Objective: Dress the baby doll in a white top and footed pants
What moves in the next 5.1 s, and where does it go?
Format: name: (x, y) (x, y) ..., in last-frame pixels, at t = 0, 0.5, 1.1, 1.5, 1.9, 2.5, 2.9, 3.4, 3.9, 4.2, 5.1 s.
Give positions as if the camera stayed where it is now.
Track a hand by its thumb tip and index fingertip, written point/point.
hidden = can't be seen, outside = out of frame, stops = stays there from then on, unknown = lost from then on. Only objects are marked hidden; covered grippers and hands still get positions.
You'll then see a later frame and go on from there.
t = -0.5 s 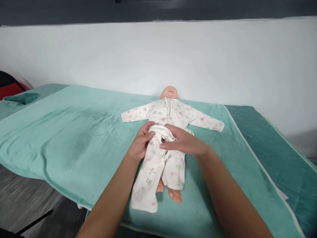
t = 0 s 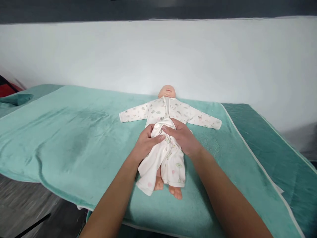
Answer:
white patterned baby pants: (163, 153) (161, 157) (166, 153) (168, 164) (173, 177) (165, 185) (165, 184) (165, 179) (158, 174) (156, 161) (158, 160)
left hand: (165, 135)/(162, 128) (153, 127)/(153, 128) (161, 137)/(161, 132) (162, 147)/(159, 147) (164, 171)/(164, 171) (147, 190)/(150, 188) (150, 187)/(152, 186) (141, 164)/(144, 165) (141, 136)/(138, 147) (146, 125)/(140, 136) (140, 145)/(138, 155)
right hand: (162, 126)/(160, 125) (154, 152)/(153, 142) (160, 129)/(158, 128) (161, 149)/(159, 146) (169, 162)/(165, 157) (164, 167)/(162, 161) (165, 168)/(163, 164) (159, 166)/(160, 161) (160, 157)/(163, 158) (158, 152)/(159, 152) (159, 145)/(160, 146)

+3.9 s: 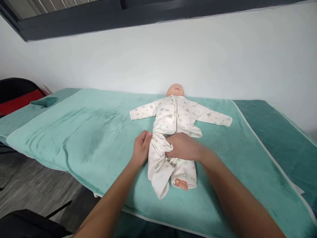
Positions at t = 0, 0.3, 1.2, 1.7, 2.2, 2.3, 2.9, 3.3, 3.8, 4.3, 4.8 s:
white patterned baby pants: (167, 165) (165, 154) (167, 153) (169, 154) (170, 153) (170, 153) (173, 153) stops
left hand: (151, 131)/(147, 142) (155, 122)/(149, 132) (150, 140)/(147, 149) (148, 134)/(145, 144) (147, 133)/(149, 136) (149, 134)/(150, 128) (151, 138)/(151, 144) (153, 132)/(149, 139) (163, 132)/(164, 124) (157, 118)/(157, 120) (155, 120)/(155, 119)
right hand: (169, 151)/(171, 152) (167, 147)/(167, 147) (167, 140)/(168, 141) (166, 140)/(171, 140) (187, 142)/(187, 137) (187, 144)/(189, 141) (189, 128)/(192, 129) (194, 122)/(199, 118) (182, 126)/(187, 130) (181, 126)/(190, 134) (182, 126)/(189, 134)

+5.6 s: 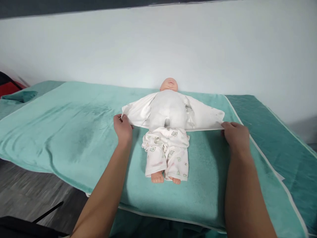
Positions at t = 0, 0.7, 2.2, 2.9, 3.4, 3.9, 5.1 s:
white patterned baby pants: (166, 151) (166, 151) (166, 152) (167, 148) (165, 143) (166, 145) (170, 144)
left hand: (124, 115)/(124, 117) (131, 120)/(131, 113) (153, 140)/(154, 135) (149, 126)/(146, 127) (147, 117)/(145, 119) (151, 137)/(151, 123) (149, 128)/(149, 126)
right hand: (224, 125)/(223, 130) (201, 124)/(200, 117) (183, 136)/(186, 133) (184, 126)/(189, 128) (183, 122)/(186, 123) (181, 133)/(181, 127) (193, 122)/(189, 118)

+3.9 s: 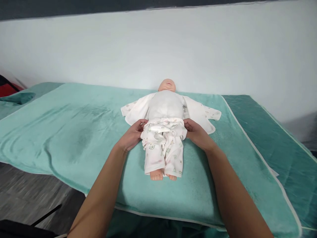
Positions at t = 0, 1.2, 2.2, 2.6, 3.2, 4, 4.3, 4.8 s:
white patterned baby pants: (164, 143) (168, 143) (165, 139) (164, 140) (165, 137) stops
left hand: (149, 136)/(150, 123) (148, 127)/(148, 126) (150, 108)/(150, 109) (152, 104)/(149, 105) (157, 100)/(155, 102) (156, 97)/(158, 95) (156, 101)/(159, 99) (152, 111)/(150, 109)
right hand: (179, 132)/(179, 126) (190, 122)/(187, 118) (182, 109)/(183, 112) (179, 108)/(182, 111) (176, 99)/(177, 105) (175, 97)/(172, 95) (175, 100)/(170, 96) (182, 106)/(184, 113)

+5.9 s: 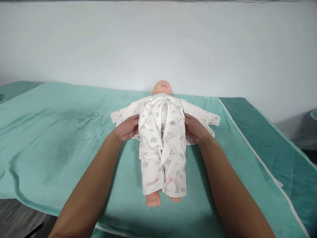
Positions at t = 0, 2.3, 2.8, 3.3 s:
left hand: (148, 122)/(151, 117) (145, 114)/(148, 114) (150, 118)/(152, 118) (146, 115)/(147, 116)
right hand: (176, 118)/(178, 117) (176, 121)/(173, 119) (175, 128)/(174, 122) (170, 120)/(172, 119)

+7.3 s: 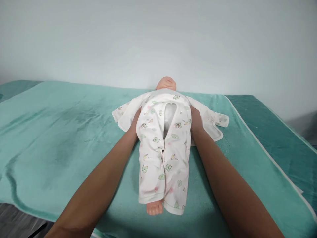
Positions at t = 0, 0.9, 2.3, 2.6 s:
left hand: (150, 110)/(149, 110) (157, 104)/(155, 103) (158, 92)/(153, 93) (160, 93)/(155, 98)
right hand: (182, 108)/(182, 113) (174, 104)/(175, 103) (172, 92)/(175, 96) (174, 99)/(178, 102)

